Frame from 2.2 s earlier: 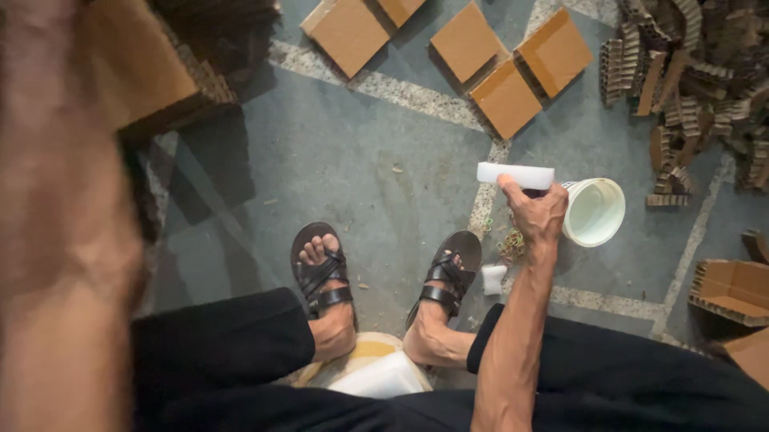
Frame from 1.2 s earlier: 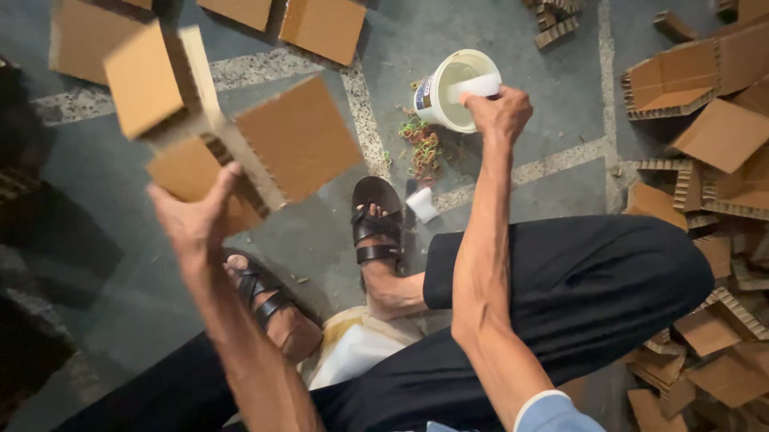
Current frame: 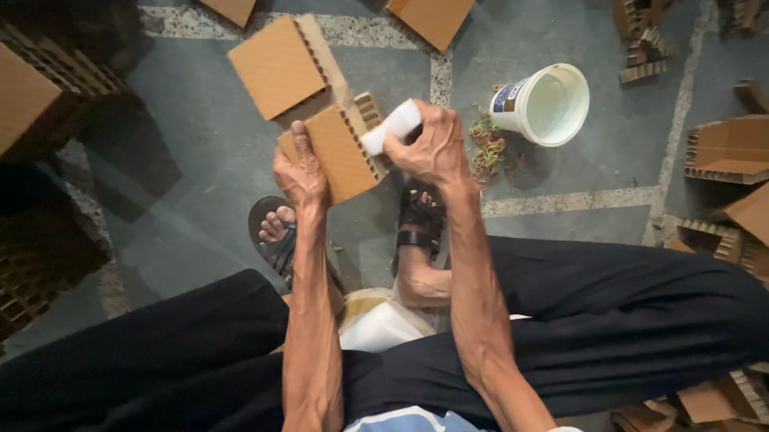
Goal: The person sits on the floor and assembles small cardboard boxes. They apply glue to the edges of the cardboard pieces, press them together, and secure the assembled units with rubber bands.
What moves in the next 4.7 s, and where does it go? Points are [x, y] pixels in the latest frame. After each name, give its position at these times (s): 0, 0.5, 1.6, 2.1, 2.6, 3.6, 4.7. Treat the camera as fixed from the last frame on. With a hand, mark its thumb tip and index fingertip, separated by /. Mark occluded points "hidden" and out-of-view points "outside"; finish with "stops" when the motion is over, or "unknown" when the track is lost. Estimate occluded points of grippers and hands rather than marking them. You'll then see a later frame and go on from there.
white foam glue applicator: [392, 127] [380, 86] [400, 130] [418, 168] [411, 165] [561, 108] [372, 44]
three-panel honeycomb cardboard piece: [315, 114] [330, 115] [322, 113] [330, 118] [326, 118] [320, 141] [343, 138]
left hand: [298, 123]/[306, 137] [304, 127]/[318, 139] [299, 127]/[317, 133] [298, 130]/[317, 136] [295, 133]/[306, 142] [277, 130]/[269, 132] [312, 133]/[291, 103]
right hand: [388, 132]/[399, 121] [382, 98]/[385, 83] [404, 133]/[405, 126] [422, 164]/[429, 156] [417, 163]/[422, 153] [571, 103]/[571, 115] [364, 50]/[388, 33]

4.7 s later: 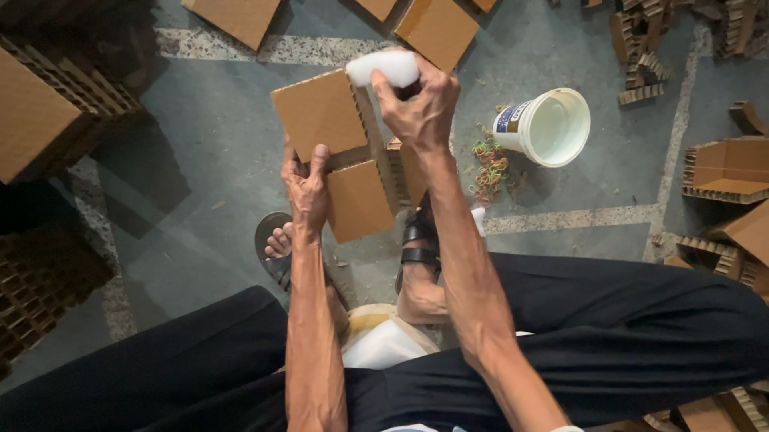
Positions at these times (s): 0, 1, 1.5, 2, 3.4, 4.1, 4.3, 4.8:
white foam glue applicator: [382, 67] [399, 134] [405, 109] [401, 97] [598, 120] [444, 109] [411, 101] [408, 94]
three-panel honeycomb cardboard piece: [351, 154] [348, 157] [356, 156] [357, 157] [333, 102] [352, 92] [342, 96] [336, 95]
left hand: [322, 148]/[302, 120] [317, 150]/[304, 123] [322, 151]/[311, 126] [323, 150]/[312, 124] [271, 133]/[288, 110] [330, 140]/[333, 120] [337, 144]/[338, 125] [330, 146]/[336, 124]
right hand: [375, 73]/[397, 58] [399, 132]/[401, 121] [407, 113]/[410, 100] [401, 104]/[407, 89] [588, 120]/[600, 126] [446, 120]/[450, 107] [399, 101]/[410, 92] [403, 100]/[426, 90]

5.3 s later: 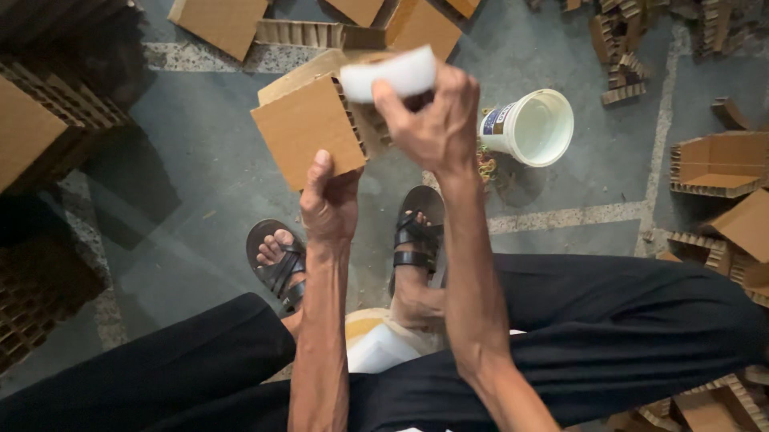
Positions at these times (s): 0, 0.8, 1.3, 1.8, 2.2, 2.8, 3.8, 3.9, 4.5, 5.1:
white foam glue applicator: [388, 74] [511, 118] [550, 124] [536, 142] [363, 154] [338, 130] [334, 125] [332, 112] [308, 51] [350, 99]
three-panel honeycomb cardboard piece: [324, 106] [341, 86] [326, 127] [336, 119] [329, 124] [327, 124] [331, 132] [332, 130] [335, 128] [319, 132]
left hand: [321, 155]/[327, 128] [318, 151]/[321, 125] [311, 191]/[280, 199] [320, 182]/[297, 193] [325, 182]/[303, 196] [328, 180]/[307, 196] [330, 191]/[313, 196] [332, 189]/[314, 196] [333, 185]/[315, 192] [273, 141]/[254, 128]
right hand: [380, 83]/[398, 79] [507, 130]/[509, 123] [542, 125]/[562, 124] [537, 132]/[536, 144] [358, 157]/[366, 142] [333, 133]/[341, 122] [327, 129]/[339, 122] [324, 113]/[337, 110] [305, 59]/[313, 57] [343, 106]/[351, 88]

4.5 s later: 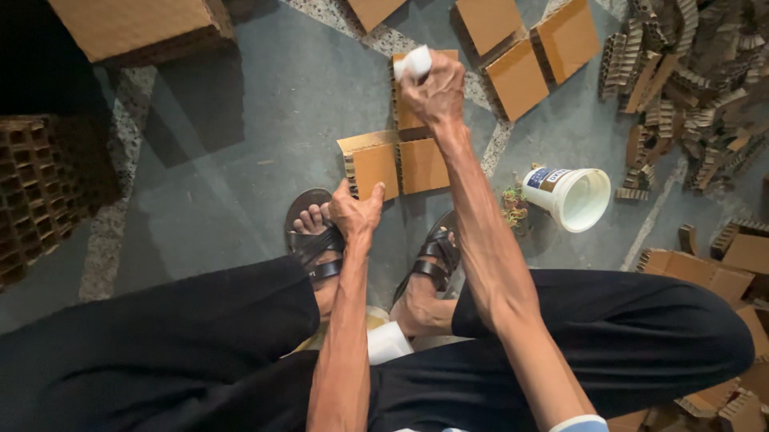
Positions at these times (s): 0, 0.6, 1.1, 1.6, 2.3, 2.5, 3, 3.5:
white foam glue applicator: [413, 62] [445, 115] [416, 129] [433, 153] [417, 138] [427, 148] [439, 162] [498, 133]
three-panel honeycomb cardboard piece: [402, 134] [381, 133] [377, 126] [380, 125] [380, 123] [380, 123] [383, 118] [406, 97]
left hand: [381, 184]/[358, 185] [337, 125]/[324, 106] [328, 103]/[321, 71] [330, 109]/[318, 71] [332, 107]/[316, 63] [332, 107]/[317, 66] [329, 105]/[314, 69] [360, 137]/[330, 142]
right hand: [409, 67]/[414, 69] [438, 117]/[447, 106] [411, 134]/[417, 129] [430, 165]/[436, 161] [413, 140]/[419, 131] [424, 156]/[429, 142] [437, 163]/[440, 152] [489, 137]/[495, 137]

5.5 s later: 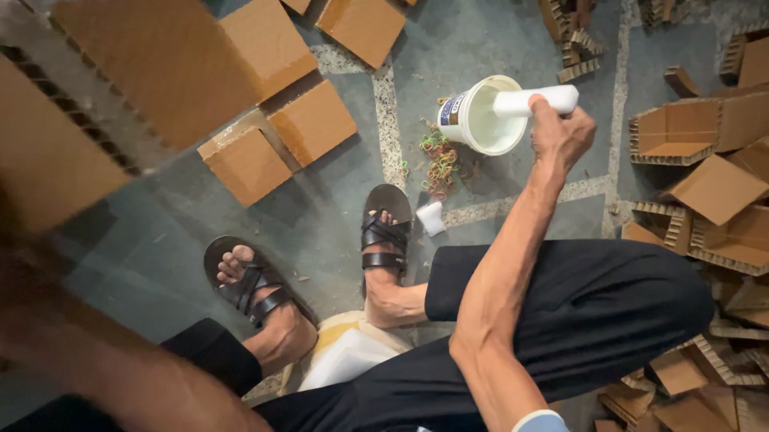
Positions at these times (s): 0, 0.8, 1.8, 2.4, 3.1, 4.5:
white foam glue applicator: [535, 101] [326, 130] [316, 54] [351, 71] [345, 105] [526, 115]
three-panel honeycomb cardboard piece: hidden [172, 97] [178, 113] [219, 108] [207, 139] [257, 131]
right hand: [531, 104]/[538, 106] [318, 141]/[326, 116] [310, 80]/[325, 90] [343, 81]/[357, 92] [336, 111]/[361, 96] [517, 114]/[536, 115]

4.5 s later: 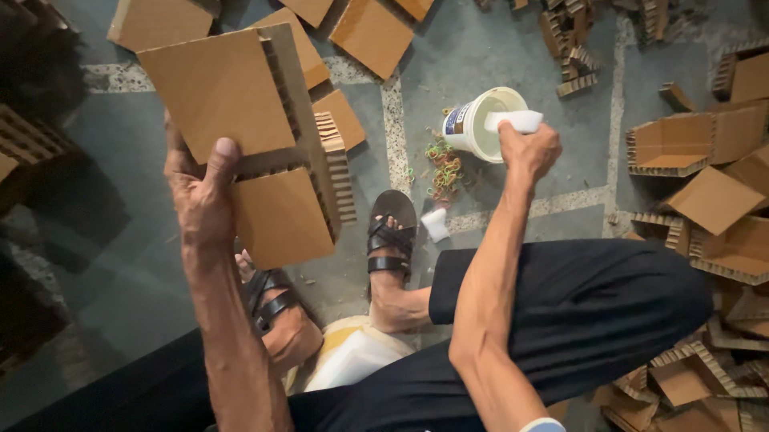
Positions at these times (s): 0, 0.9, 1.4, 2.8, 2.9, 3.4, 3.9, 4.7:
white foam glue applicator: [513, 121] [441, 119] [332, 8] [339, 153] [343, 179] [336, 134] [367, 210] [504, 117]
three-panel honeycomb cardboard piece: [255, 150] [265, 169] [264, 171] [241, 170] [227, 161] [215, 157] [195, 146] [163, 132]
left hand: [230, 140]/[191, 91] [238, 153]/[190, 97] [238, 155]/[199, 99] [207, 159]/[177, 107] [187, 153]/[163, 108] [156, 153]/[153, 116] [114, 160]/[132, 124] [60, 183]/[87, 134]
right hand: [505, 120]/[523, 120] [441, 130]/[441, 130] [323, 33]/[343, 31] [333, 165]/[366, 143] [340, 195]/[348, 181] [338, 163]/[369, 136] [372, 220]/[376, 205] [498, 121]/[512, 119]

